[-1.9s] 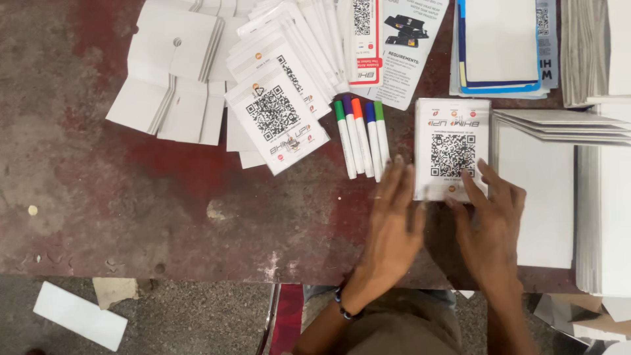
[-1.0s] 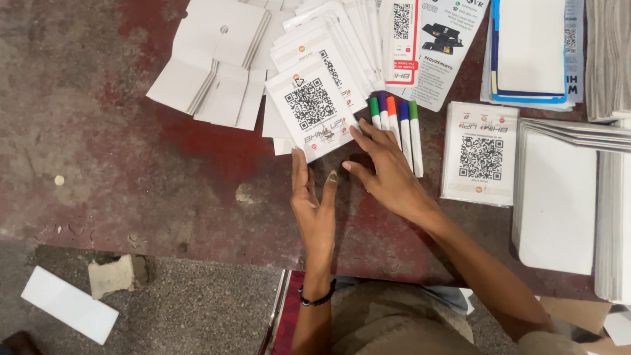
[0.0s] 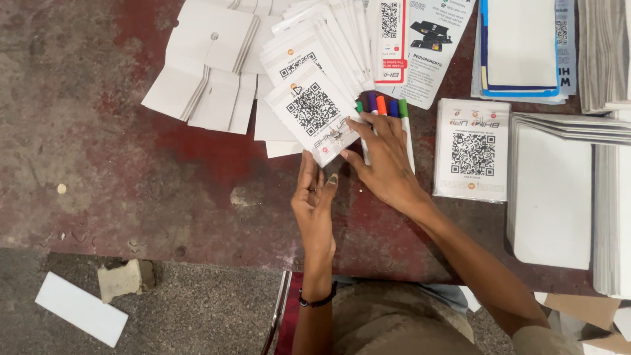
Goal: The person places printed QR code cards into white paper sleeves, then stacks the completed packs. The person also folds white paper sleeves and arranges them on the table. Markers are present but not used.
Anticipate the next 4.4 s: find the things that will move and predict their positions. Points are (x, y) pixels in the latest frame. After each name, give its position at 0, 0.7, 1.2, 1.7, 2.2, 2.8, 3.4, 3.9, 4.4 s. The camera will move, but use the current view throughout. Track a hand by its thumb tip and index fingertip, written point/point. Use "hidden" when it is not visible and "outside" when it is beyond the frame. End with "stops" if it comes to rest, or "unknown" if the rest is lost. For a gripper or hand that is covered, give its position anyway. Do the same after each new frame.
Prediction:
QR code card in clear sleeve: (315, 111) (325, 109) (448, 132) (480, 145) (477, 144) (478, 145) (481, 153) stops
QR code card in clear sleeve: (297, 64) (297, 64) (297, 64) (297, 64) (297, 64) (297, 64) (297, 64) (305, 84) (304, 92)
left hand: (333, 180)/(310, 151) (325, 184)/(310, 158) (410, 199)/(422, 170) (460, 211)/(448, 178) (459, 211)/(446, 179) (456, 210)/(448, 178) (329, 162)/(295, 134) (327, 161)/(301, 135) (319, 168)/(302, 142)
right hand: (346, 154)/(351, 121) (363, 176)/(364, 141) (468, 208)/(477, 180) (488, 208)/(503, 184) (479, 208)/(497, 184) (480, 201)/(497, 179) (358, 131)/(361, 102) (350, 120)/(354, 93) (350, 123)/(348, 100)

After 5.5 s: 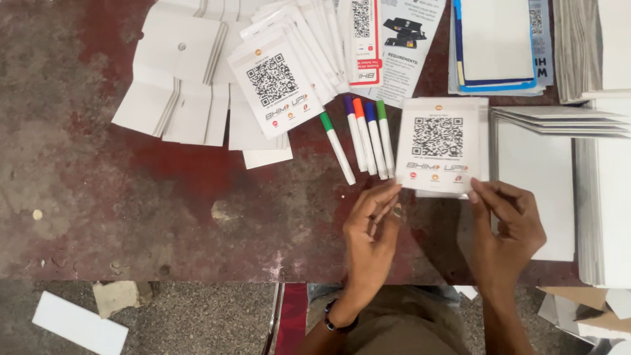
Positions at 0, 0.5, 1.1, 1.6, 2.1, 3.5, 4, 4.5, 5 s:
QR code card in clear sleeve: (440, 143) (455, 141) (457, 140) (454, 143) (455, 144) (455, 144) hidden hidden hidden
QR code card in clear sleeve: (274, 84) (274, 84) (274, 84) (274, 84) (274, 84) (359, 106) (454, 132) (454, 140) (453, 143)
left hand: (395, 212)/(399, 184) (417, 219)/(425, 188) (429, 223)/(432, 196) (424, 224)/(426, 197) (314, 171)/(289, 144) (343, 191)/(331, 163) (417, 212)/(410, 176) (426, 222)/(423, 184) (425, 227)/(422, 188)
right hand: (473, 193)/(476, 184) (486, 196)/(489, 188) (479, 202)/(488, 186) (474, 201)/(483, 183) (364, 152)/(362, 127) (407, 141)/(404, 126) (494, 183)/(500, 172) (490, 190)/(491, 180) (486, 195)/(488, 182)

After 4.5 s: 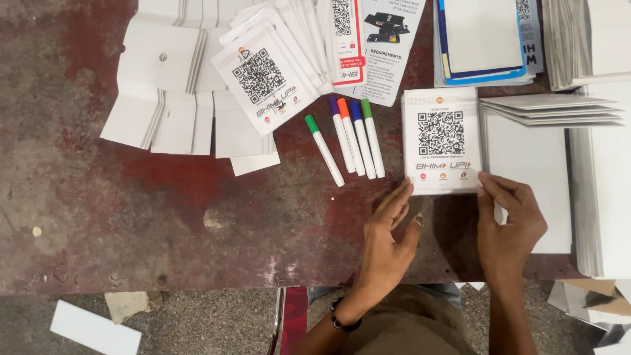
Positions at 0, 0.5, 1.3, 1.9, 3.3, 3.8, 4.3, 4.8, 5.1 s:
QR code card in clear sleeve: (441, 138) (440, 141) (449, 151) (449, 151) (449, 151) hidden hidden hidden hidden
QR code card in clear sleeve: (261, 81) (261, 81) (261, 81) (269, 93) (309, 106) (424, 126) (448, 142) stops
left hand: (415, 222)/(411, 184) (414, 227)/(410, 188) (285, 155)/(256, 129) (277, 156)/(269, 135) (317, 195)/(316, 164) (401, 221)/(393, 181) (428, 232)/(420, 190) (434, 236)/(427, 192) (432, 238)/(423, 194)
right hand: (480, 187)/(481, 177) (476, 192)/(479, 179) (332, 121)/(327, 96) (319, 117)/(318, 89) (369, 125)/(356, 111) (477, 176)/(479, 163) (494, 192)/(494, 184) (488, 197)/(485, 187) (486, 193)/(486, 178)

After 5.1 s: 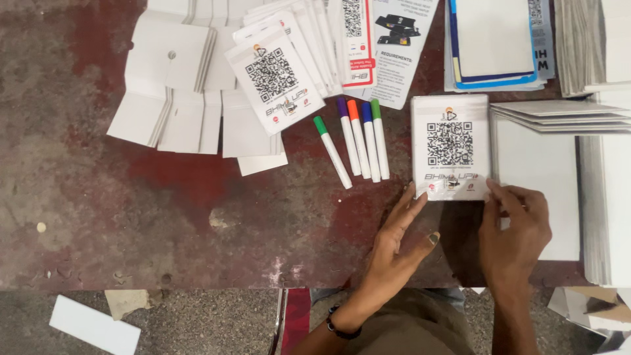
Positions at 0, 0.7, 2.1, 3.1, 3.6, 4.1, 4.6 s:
QR code card in clear sleeve: (273, 80) (273, 80) (286, 74) (447, 146) (449, 144) stops
left hand: (436, 241)/(428, 196) (299, 165)/(270, 133) (293, 162)/(299, 148) (420, 214)/(413, 179) (432, 224)/(422, 184) (425, 222)/(422, 184) (413, 210)/(402, 172)
right hand: (490, 197)/(491, 181) (335, 137)/(332, 104) (322, 129)/(314, 104) (474, 204)/(479, 183) (459, 212)/(464, 191) (453, 219)/(448, 204) (471, 213)/(482, 188)

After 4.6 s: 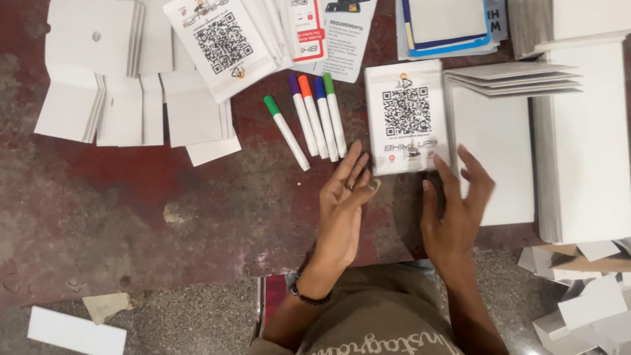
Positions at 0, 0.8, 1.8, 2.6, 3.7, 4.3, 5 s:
QR code card in clear sleeve: (407, 116) (408, 119) hidden hidden (410, 136) stops
stack of QR code cards: (407, 117) (408, 121) (384, 227) (391, 205) (410, 137) stops
left hand: (372, 187)/(360, 149) (381, 156)/(376, 124) (364, 230)/(360, 200) (337, 207)/(344, 178) (387, 199)/(388, 141) (379, 198)/(359, 139) (248, 109)/(216, 79)
right hand: (429, 185)/(438, 159) (431, 180)/(431, 160) (433, 228)/(415, 215) (390, 209)/(384, 196) (433, 159)/(445, 127) (405, 141)/(413, 110) (278, 82)/(269, 53)

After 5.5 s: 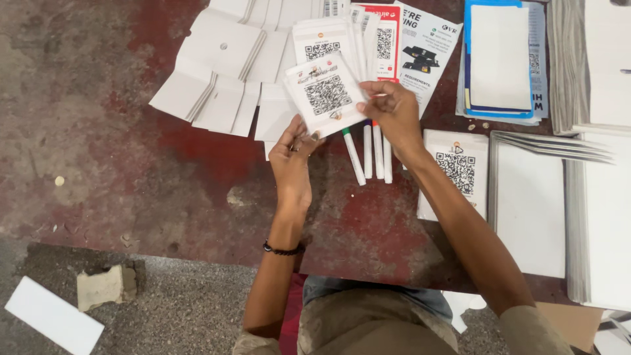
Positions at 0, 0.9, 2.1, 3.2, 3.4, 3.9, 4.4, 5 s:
QR code card in clear sleeve: (325, 95) (359, 96) (458, 171) (460, 172) (460, 172) (460, 172) (460, 172) hidden
QR code card in clear sleeve: hidden (316, 110) (316, 110) (329, 108) (331, 109) (330, 111) (407, 130) (463, 170)
left hand: (317, 136)/(302, 115) (355, 171)/(329, 132) (440, 225)/(422, 183) (349, 177)/(318, 145) (347, 178)/(319, 146) (344, 180)/(323, 149) (390, 207)/(378, 173) (445, 238)/(437, 194)
right hand: (359, 107)/(361, 87) (401, 136)/(405, 96) (474, 210)/(491, 190) (367, 139)/(377, 101) (358, 134)/(369, 98) (355, 132)/(364, 102) (436, 173)/(444, 140) (482, 217)/(495, 195)

